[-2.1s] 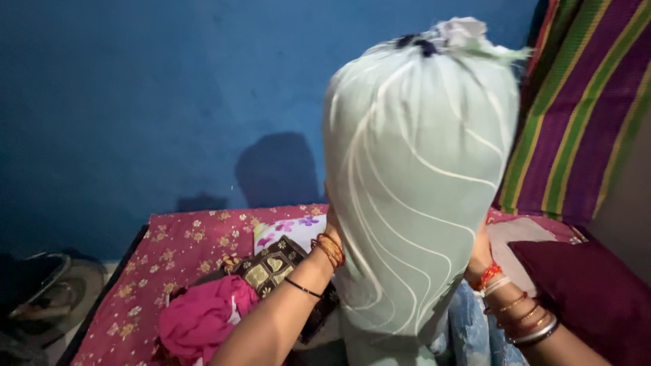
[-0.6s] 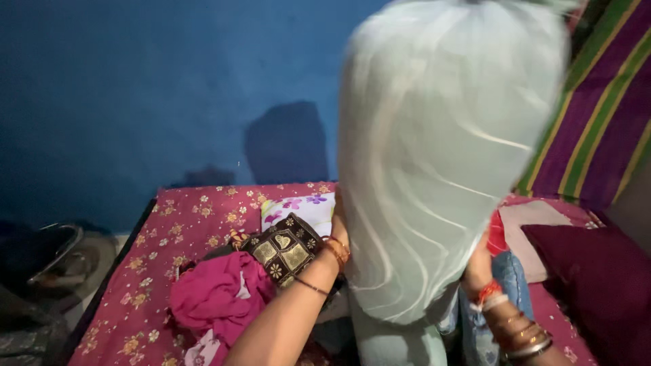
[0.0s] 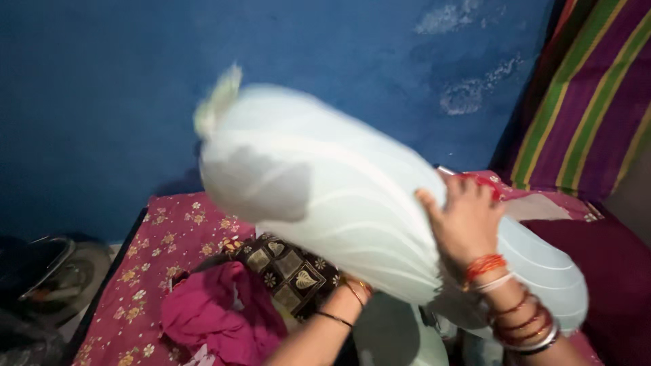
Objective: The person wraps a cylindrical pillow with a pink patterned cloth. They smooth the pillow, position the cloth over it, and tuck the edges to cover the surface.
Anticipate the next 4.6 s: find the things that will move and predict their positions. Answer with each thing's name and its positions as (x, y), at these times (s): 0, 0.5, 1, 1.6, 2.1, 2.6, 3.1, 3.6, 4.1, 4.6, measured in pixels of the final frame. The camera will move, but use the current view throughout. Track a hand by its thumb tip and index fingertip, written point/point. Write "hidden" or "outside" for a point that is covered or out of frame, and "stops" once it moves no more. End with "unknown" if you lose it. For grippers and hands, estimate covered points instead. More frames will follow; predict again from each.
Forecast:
pale green bolster pillow with white curved lines: (407, 226) (416, 284) (417, 282) (410, 285) (408, 280) (413, 284) (409, 284) (400, 278) (398, 285) (400, 285)
left hand: (353, 237)/(377, 218) (366, 283)/(380, 279) (370, 285)/(378, 288) (468, 245)/(436, 215) (457, 232)/(435, 212) (484, 268)/(469, 244) (477, 267)/(468, 246) (461, 265)/(459, 240) (356, 221)/(352, 213) (386, 249)/(383, 227)
right hand: (417, 197)/(442, 175) (371, 259)/(402, 218) (375, 261)/(407, 218) (449, 256)/(460, 230) (431, 251)/(456, 227) (503, 261)/(513, 258) (487, 292)/(511, 270) (478, 273)/(494, 255) (445, 275)/(464, 253) (447, 272)/(463, 252)

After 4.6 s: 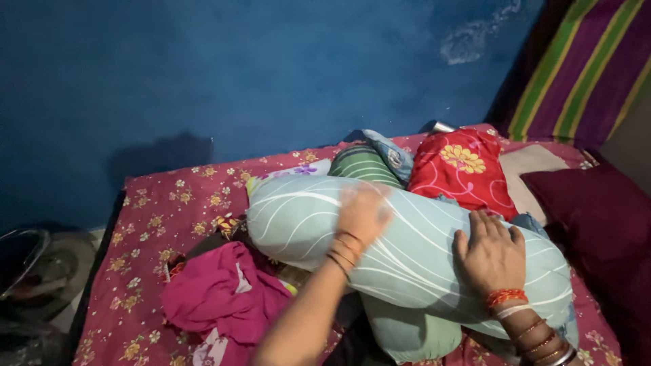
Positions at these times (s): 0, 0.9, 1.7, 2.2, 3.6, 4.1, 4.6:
pale green bolster pillow with white curved lines: (409, 249) (401, 246) (393, 245) (406, 254) (411, 247) (408, 249) (407, 256)
left hand: (391, 214)/(387, 191) (372, 203)/(375, 189) (369, 206)/(371, 189) (358, 217)/(349, 190) (324, 219)/(313, 191) (368, 187)/(366, 178) (382, 199)/(374, 183)
right hand: (458, 233)/(474, 211) (464, 209)/(471, 215) (528, 217)/(539, 231) (405, 221)/(428, 200) (425, 219)/(445, 207) (378, 210)/(387, 190) (439, 218)/(463, 207)

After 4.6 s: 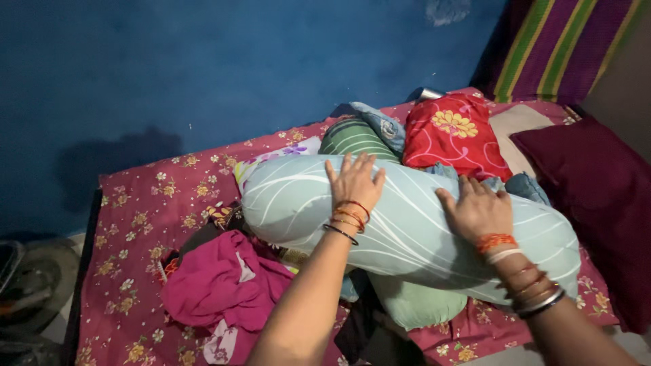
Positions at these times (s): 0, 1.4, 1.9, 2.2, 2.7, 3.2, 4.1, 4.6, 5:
pale green bolster pillow with white curved lines: (412, 226) (482, 224) (523, 236) (512, 239) (548, 232) (644, 182) (528, 189) (433, 235) (619, 324)
pink cloth with cream floral panels: (222, 279) (222, 279) (222, 279) (222, 279) (222, 279) (222, 279) (222, 279) (222, 279) (242, 278)
left hand: (382, 172)/(372, 156) (404, 193)/(389, 174) (349, 203)/(291, 213) (344, 204)/(296, 209) (314, 240)/(326, 243) (428, 141)/(381, 139) (434, 164)/(408, 143) (300, 234)/(272, 225) (241, 285)/(233, 294)
right hand: (442, 185)/(463, 172) (462, 205)/(467, 201) (434, 195)/(431, 191) (405, 192)/(400, 189) (413, 188)/(397, 191) (450, 148)/(453, 133) (450, 172)/(445, 140) (359, 211)/(356, 165) (312, 264)/(302, 223)

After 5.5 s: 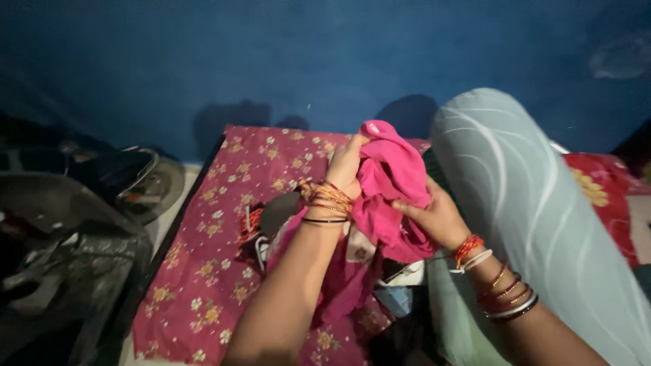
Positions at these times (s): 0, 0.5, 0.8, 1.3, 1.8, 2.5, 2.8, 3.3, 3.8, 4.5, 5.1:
pink cloth with cream floral panels: (384, 203) (462, 186) (503, 211) (514, 174) (467, 117) (444, 196) (443, 190) (494, 169) (459, 173) (495, 167) (481, 124)
left hand: (358, 135)/(370, 138) (419, 62)/(399, 59) (486, 167)/(481, 175) (482, 184)/(430, 155) outside (370, 169)/(372, 179) (389, 151)/(389, 148) (447, 176)/(421, 153) (355, 126)/(360, 137) (412, 162)/(404, 176) (406, 64)/(412, 75)
right hand: (395, 204)/(404, 169) (539, 96)/(527, 112) (554, 96)/(539, 118) (591, 95)/(575, 84) (563, 87)/(604, 18) (533, 136)/(531, 144) (489, 183)/(484, 133) (545, 84)/(534, 88) (556, 149)/(560, 128) (602, 193)/(594, 162) (612, 98)/(621, 97)

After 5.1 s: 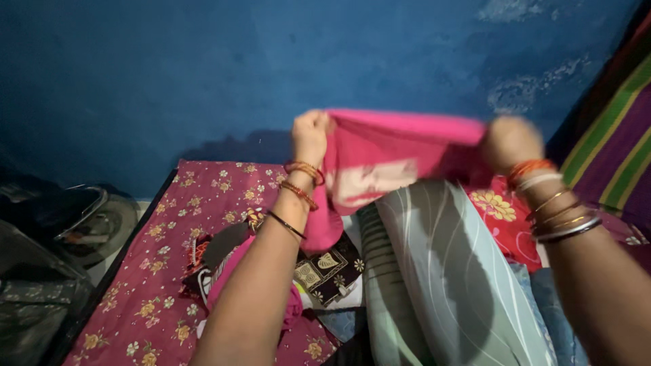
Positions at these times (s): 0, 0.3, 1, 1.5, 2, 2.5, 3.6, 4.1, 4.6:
pink cloth with cream floral panels: (392, 158) (432, 109) (404, 128) (428, 102) (415, 203) (446, 182) (447, 155) (486, 89) (433, 162)
left hand: (325, 107)/(333, 116) (339, 149)/(341, 137) (335, 179)/(337, 184) (332, 103)/(330, 102) (394, 161)/(387, 159) (381, 213)/(373, 205) (345, 174)/(346, 163) (349, 80)/(350, 41) (324, 118)/(328, 127)
right hand: (486, 138)/(493, 138) (526, 139)/(503, 106) (495, 181)/(495, 185) (561, 100)/(574, 69) (466, 197)/(463, 133) (471, 136)/(467, 131) (528, 162)/(518, 155) (602, 118)/(585, 104) (526, 158)/(519, 151)

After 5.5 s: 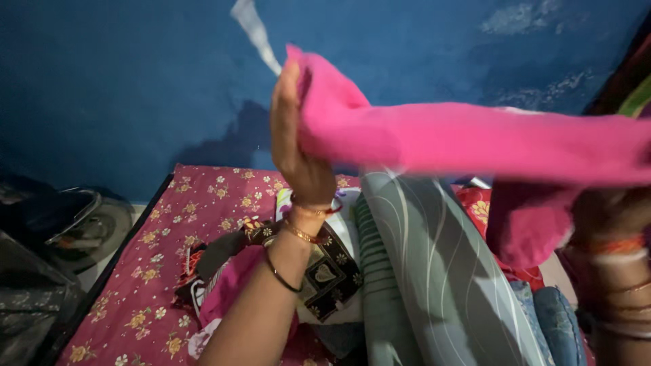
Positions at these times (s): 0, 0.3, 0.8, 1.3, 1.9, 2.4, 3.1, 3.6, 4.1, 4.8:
pink cloth with cream floral panels: (458, 142) (433, 228) (472, 173) (438, 245) (445, 228) (498, 226) (495, 141) (442, 212) (458, 163) (448, 164)
left hand: (312, 127)/(311, 91) (321, 217)/(326, 216) (303, 87)/(308, 92) (376, 230)/(370, 230) (459, 278)/(451, 266) (428, 179)/(422, 182) (384, 79)/(362, 91) (346, 216)/(344, 211) (354, 197)/(373, 165) (375, 194)/(373, 189)
right hand: (556, 181)/(543, 152) (530, 241)/(508, 231) (560, 140)/(561, 114) (493, 235)/(485, 217) (481, 275)/(495, 260) (589, 231)/(608, 209) (548, 170)/(565, 144) (560, 218)/(551, 211) (570, 195)/(556, 169) (605, 181)/(627, 136)

